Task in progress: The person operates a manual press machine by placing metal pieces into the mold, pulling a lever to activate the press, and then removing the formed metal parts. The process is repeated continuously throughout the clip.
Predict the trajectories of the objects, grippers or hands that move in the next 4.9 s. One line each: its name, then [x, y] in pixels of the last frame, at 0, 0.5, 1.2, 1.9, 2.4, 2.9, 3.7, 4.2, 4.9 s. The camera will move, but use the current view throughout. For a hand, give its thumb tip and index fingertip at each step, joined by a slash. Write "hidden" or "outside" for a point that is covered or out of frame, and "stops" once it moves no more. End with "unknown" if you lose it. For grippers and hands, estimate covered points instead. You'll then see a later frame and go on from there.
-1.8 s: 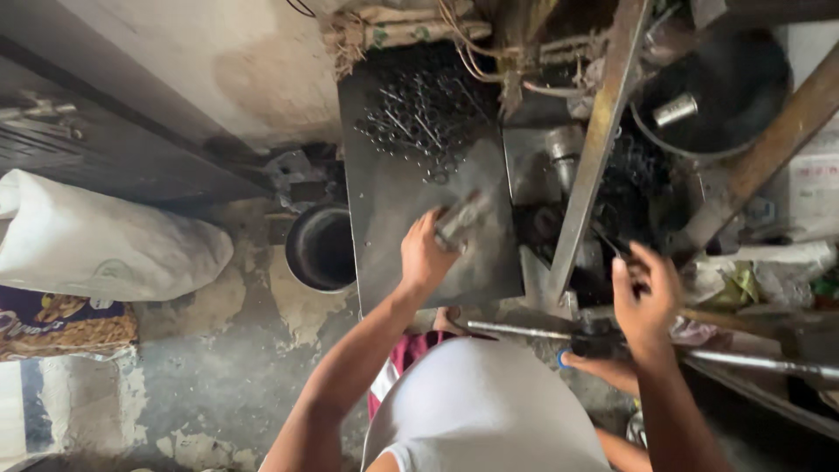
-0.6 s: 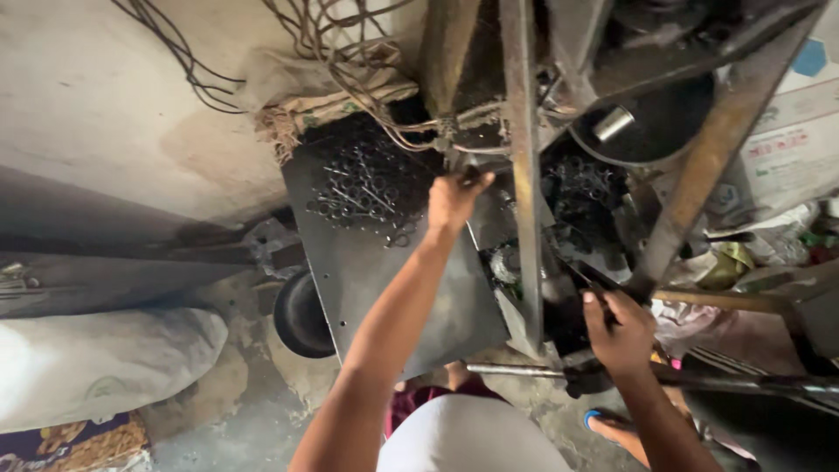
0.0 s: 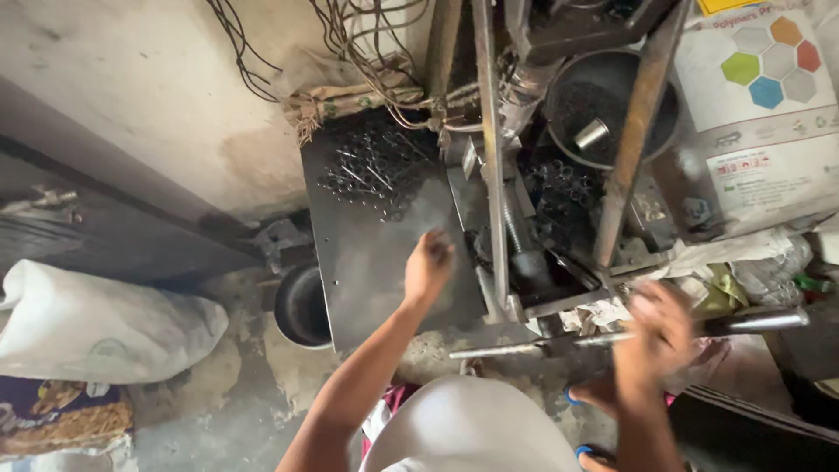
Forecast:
long steel screw handle bar: [561, 345] [542, 351] [553, 329] [527, 311] [525, 312] [524, 325] [527, 333] [530, 333] [533, 337]
small press control lever: hidden hidden hidden hidden hidden [675, 208] [647, 186] [660, 184] [661, 181]
left hand: [450, 247]/[439, 232] [372, 338]/[364, 326] [463, 382]/[450, 356] [456, 384]/[426, 363] [453, 389]/[428, 362] [455, 381]/[442, 366] [460, 392]/[445, 399] [465, 388]/[444, 381] [458, 382]/[444, 379]
right hand: [645, 299]/[649, 286] [629, 339]/[647, 317] [736, 277]/[717, 282] [701, 257]/[695, 257] [684, 263]/[681, 267] [677, 210]/[681, 193] [642, 186]/[640, 179] [652, 179]/[649, 175] [655, 177]/[652, 174]

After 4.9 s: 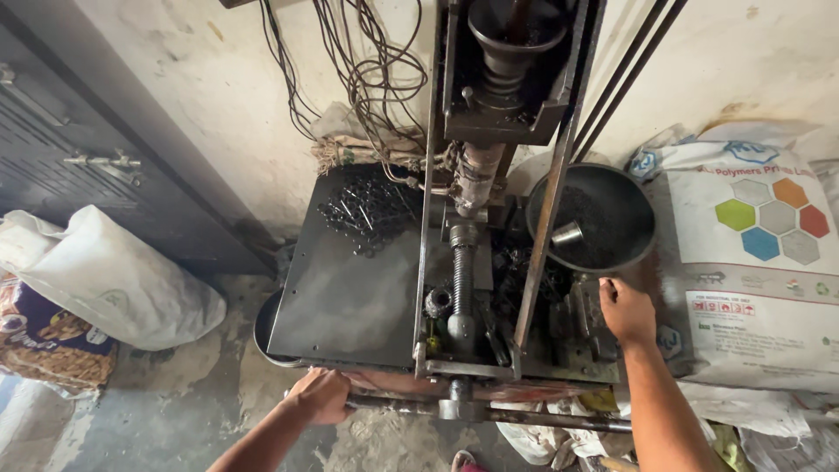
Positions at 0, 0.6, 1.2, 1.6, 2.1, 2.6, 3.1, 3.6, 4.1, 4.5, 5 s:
long steel screw handle bar: [460, 409] [463, 409] [466, 411] [466, 420] [475, 393] [478, 396] [485, 408] [485, 412] [444, 395] [490, 416] [468, 425]
small press control lever: [610, 287] [613, 288] [615, 289] [632, 297] [632, 345] [630, 361] [637, 358] hidden hidden hidden hidden
left hand: [348, 408]/[339, 402] [349, 409]/[338, 404] [348, 408]/[339, 405] [341, 418]/[333, 413] [348, 408]/[346, 393] [342, 407]/[345, 391] [336, 403]/[334, 392] [341, 401]/[334, 398] [370, 397]/[374, 384] [283, 345]/[282, 342] [306, 361]/[306, 356]
right hand: [603, 281]/[604, 279] [606, 281]/[608, 278] [614, 278]/[610, 275] [635, 283]/[629, 276] [627, 336]/[624, 331] [647, 345]/[634, 338] [661, 339]/[646, 337] [680, 397]/[664, 399] [585, 390]/[569, 386] [379, 402]/[383, 398] [649, 440]/[655, 437]

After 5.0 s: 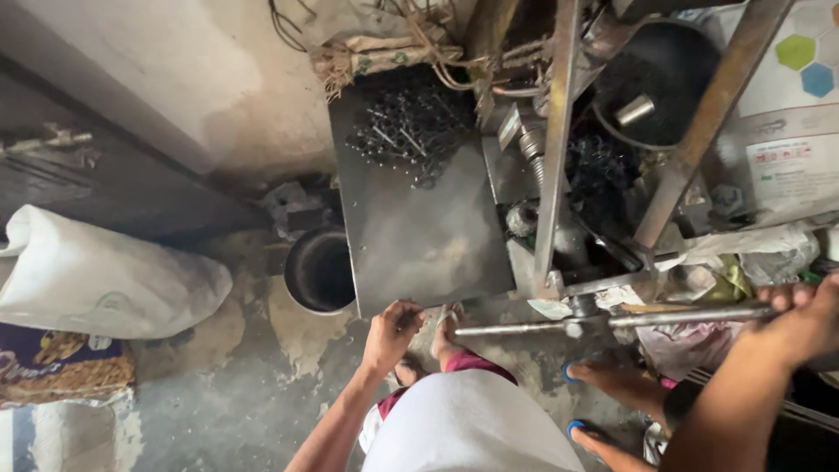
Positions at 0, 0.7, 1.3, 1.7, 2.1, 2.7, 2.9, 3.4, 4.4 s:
steel mold block: [516, 125] [517, 125] [487, 156] [426, 237] [450, 237] [473, 221] [464, 229] [443, 249] [406, 244]
flat steel mold cover plate: hidden hidden hidden hidden hidden [481, 218] [486, 195] [466, 191] [466, 191]
left hand: [421, 319]/[415, 313] [531, 144]/[501, 116] [488, 168]/[467, 147] [436, 259]/[407, 225] [465, 256]/[452, 207] [474, 238]/[497, 191] [480, 221]/[504, 177] [461, 275]/[473, 236] [366, 289]/[332, 263]
right hand: [773, 291]/[773, 286] [578, 112]/[580, 112] [603, 166]/[601, 156] [581, 232]/[588, 225] [579, 235]/[587, 235] [592, 227]/[598, 230] [594, 226]/[600, 231] [590, 226]/[597, 230] [456, 233]/[456, 231]

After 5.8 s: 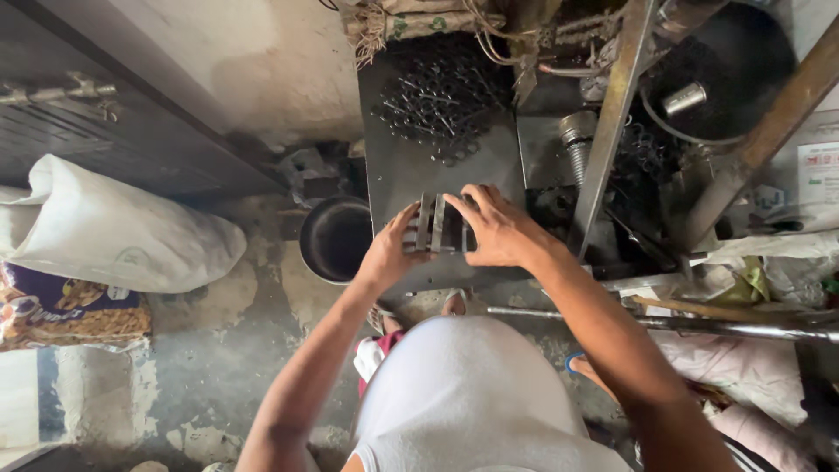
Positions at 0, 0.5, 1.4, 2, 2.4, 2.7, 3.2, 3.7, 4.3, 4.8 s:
steel mold block: [437, 224] [460, 233] [536, 121] [539, 115] [557, 101] stops
long steel screw handle bar: [610, 320] [610, 320] [610, 320] [610, 320] [610, 320] [638, 329] [562, 317] [596, 308] [590, 306] [580, 293]
left hand: [433, 261]/[417, 203] [464, 257]/[443, 220] [530, 142]/[511, 108] [567, 124]/[547, 113] [546, 161]/[527, 142] [476, 252]/[466, 235] [419, 281]/[411, 268] [490, 328]/[483, 305] [493, 343]/[473, 323] [493, 344]/[470, 327]
right hand: [472, 254]/[450, 194] [563, 268]/[573, 249] [622, 245]/[627, 241] [627, 240]/[632, 241] [673, 245]/[671, 236] outside [583, 321]/[599, 318] [710, 303]/[674, 324] [820, 269]/[799, 260] [753, 253]/[747, 261]

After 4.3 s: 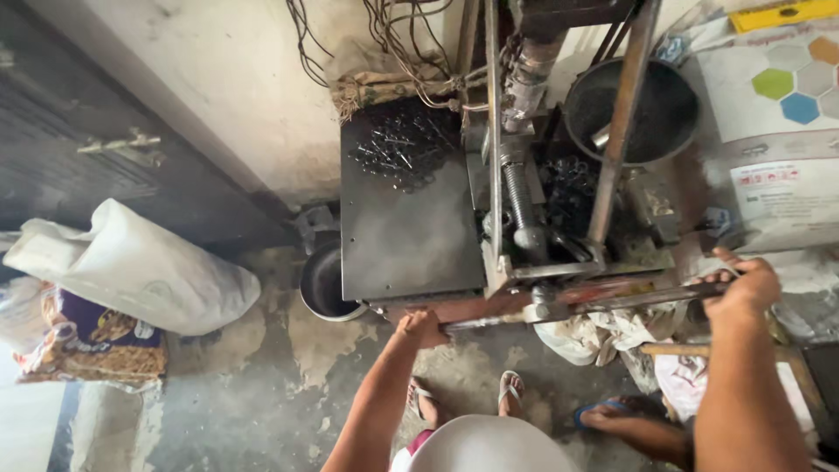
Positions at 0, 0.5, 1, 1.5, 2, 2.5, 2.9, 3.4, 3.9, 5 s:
long steel screw handle bar: [544, 311] [532, 296] [536, 310] [527, 313] [534, 310] [538, 310] [538, 315] [543, 315] [541, 310] [545, 317]
small press control lever: hidden [699, 225] [699, 225] [678, 184] [671, 173] [678, 172] [677, 176] [677, 175] [681, 174] [686, 188]
left hand: [450, 343]/[435, 326] [436, 328]/[419, 316] [448, 329]/[434, 321] [446, 333]/[430, 320] [448, 335]/[430, 339] [451, 330]/[437, 327] [445, 329]/[433, 326] [446, 325]/[430, 322] [446, 321]/[433, 316] [444, 332]/[438, 318]
right hand: [744, 259]/[724, 252] [696, 257]/[690, 264] [723, 267]/[729, 263] [678, 180]/[685, 170] [674, 168]/[673, 168] [678, 163]/[675, 165] [676, 164]/[675, 166] [676, 164]/[677, 171] [679, 165]/[682, 175] [689, 174]/[680, 179]

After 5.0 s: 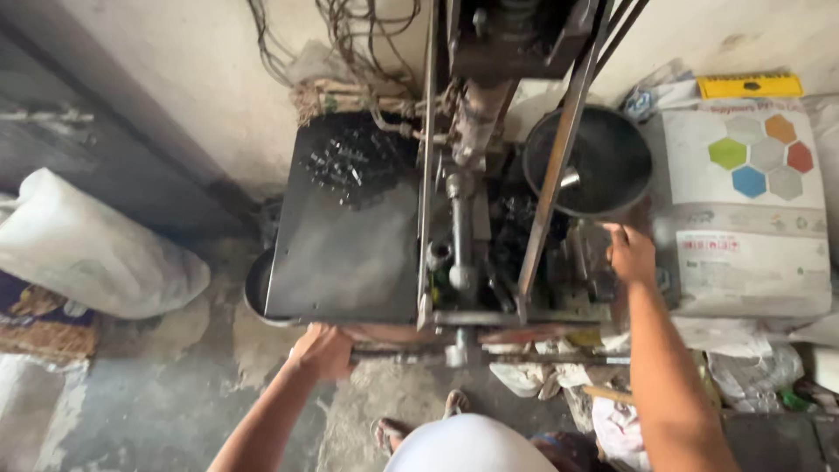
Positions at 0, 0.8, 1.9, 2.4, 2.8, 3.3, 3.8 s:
long steel screw handle bar: [464, 355] [462, 359] [475, 355] [473, 353] [465, 345] [465, 354] [367, 335]
small press control lever: [616, 237] [628, 289] hidden hidden hidden hidden hidden
left hand: [350, 366]/[348, 350] [354, 360]/[353, 347] [344, 364]/[338, 359] [341, 362]/[338, 352] [343, 354]/[341, 345] [348, 365]/[341, 363] [368, 382]/[368, 359]
right hand: [617, 226]/[610, 229] [629, 279]/[627, 276] [478, 162]/[483, 154] [645, 139]/[655, 142] [675, 223]/[677, 203] [685, 335]/[675, 354] [544, 361]/[531, 352]

